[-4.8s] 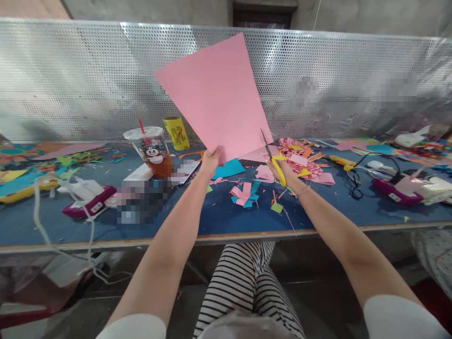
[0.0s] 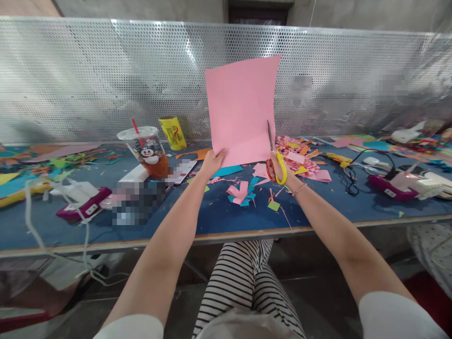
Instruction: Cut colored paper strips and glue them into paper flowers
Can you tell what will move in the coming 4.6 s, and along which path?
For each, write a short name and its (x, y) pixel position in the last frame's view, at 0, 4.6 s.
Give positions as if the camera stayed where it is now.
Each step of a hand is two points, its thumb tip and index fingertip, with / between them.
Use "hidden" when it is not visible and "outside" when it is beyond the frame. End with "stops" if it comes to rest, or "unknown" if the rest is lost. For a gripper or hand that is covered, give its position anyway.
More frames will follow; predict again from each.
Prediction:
large pink paper sheet: (242, 111) (260, 135)
yellow-handled scissors: (276, 158) (292, 148)
left hand: (226, 150)/(226, 154) (241, 164)/(239, 162)
right hand: (270, 150)/(270, 166) (290, 140)/(281, 156)

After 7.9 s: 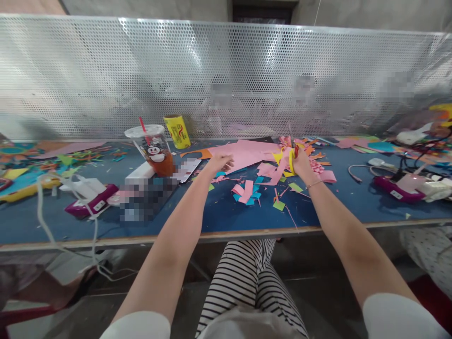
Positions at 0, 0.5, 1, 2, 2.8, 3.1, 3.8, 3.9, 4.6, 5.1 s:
yellow-handled scissors: (292, 151) (275, 161) (283, 154) (272, 165) (280, 163) (281, 163) (281, 162) (281, 162) (284, 160) (286, 157)
pink paper strip: (280, 169) (249, 165) (247, 161) (240, 166) (269, 150) (274, 148) (278, 153) (279, 153) (284, 133) (294, 131)
left hand: (235, 155)/(233, 162) (247, 154)/(245, 155) (235, 154)/(230, 151) (226, 150)/(228, 150) (265, 131)/(266, 133) (269, 129)/(271, 129) (275, 128)/(274, 128) (277, 127)/(275, 127) (274, 124)/(274, 125) (281, 126)/(281, 126)
right hand: (287, 156)/(290, 154) (265, 171)/(271, 165) (274, 168)/(278, 163) (272, 172)/(278, 165) (278, 169)/(281, 164) (279, 169)/(282, 166) (280, 168)/(281, 166) (280, 167)/(281, 165) (283, 165)/(288, 166) (280, 164)/(287, 161)

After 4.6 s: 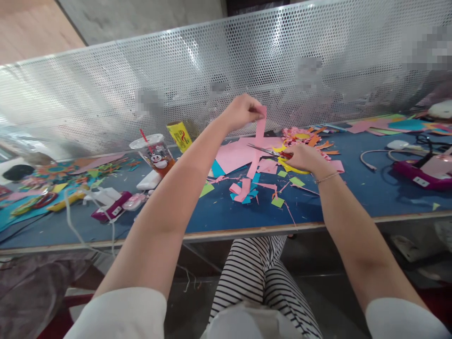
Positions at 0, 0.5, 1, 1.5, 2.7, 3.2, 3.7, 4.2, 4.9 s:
yellow-handled scissors: (280, 155) (281, 152) (281, 151) (279, 152) (286, 169) (277, 175) stops
pink paper strip: (260, 130) (268, 127) (270, 121) hidden (206, 148) (221, 176) (221, 183) hidden hidden
pink and blue paper flower: (244, 190) (244, 190) (244, 190) (244, 190) (244, 190) (244, 190) (244, 179) (246, 169) (249, 168)
left hand: (263, 119)/(263, 119) (270, 120)/(271, 120) (272, 113)/(272, 116) unknown
right hand: (282, 160)/(288, 160) (278, 160)/(286, 155) (278, 158)/(285, 156) (277, 160)/(284, 154) (268, 157)/(269, 157) (256, 202)/(238, 181) (251, 185)/(247, 177) (255, 173)/(248, 165) (251, 168)/(253, 163)

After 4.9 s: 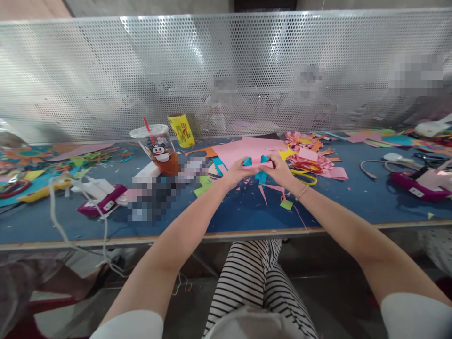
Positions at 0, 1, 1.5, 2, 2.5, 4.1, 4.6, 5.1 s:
pink paper strip: hidden hidden hidden (229, 181) (226, 177) hidden (218, 175) (244, 168)
pink and blue paper flower: (257, 168) (259, 164) (257, 164) (250, 174) (246, 178) stops
yellow hot glue gun: hidden (355, 150) (355, 150) (355, 150) (355, 150) (355, 150) (351, 136) (342, 104)
right hand: (260, 168)/(262, 163) (271, 166)/(265, 162) (260, 169)/(262, 157) (276, 160)/(274, 155) (286, 160)/(283, 161) (358, 155)/(365, 147) (360, 144)/(369, 141) (328, 123)/(331, 117)

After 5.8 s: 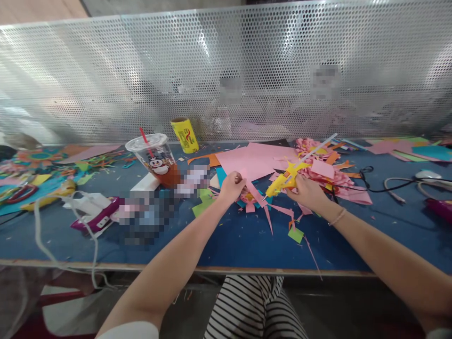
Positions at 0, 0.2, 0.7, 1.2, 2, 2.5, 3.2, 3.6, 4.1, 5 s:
pink paper strip: (255, 192) (255, 193) (255, 193) (255, 193) (271, 202) (269, 190) (274, 192) (272, 191) (275, 195) (275, 195)
yellow hot glue gun: (285, 179) (285, 181) (286, 181) (288, 180) (298, 168) stops
left hand: (246, 181)/(242, 181) (247, 181)/(242, 180) (247, 181)/(242, 181) (247, 181)/(242, 181) (264, 184)/(255, 187) (269, 190)/(260, 192) (271, 197)/(271, 196) (273, 193)/(271, 197) (270, 198)/(271, 202) (274, 195)/(274, 198)
right hand: (288, 188)/(292, 181) (288, 190)/(290, 182) (289, 189)/(293, 183) (291, 187)/(296, 181) (278, 200)/(272, 195) (275, 198)/(273, 199) (274, 194)/(280, 199) (274, 195)/(280, 197) (273, 193)/(276, 192) (277, 192)/(278, 192)

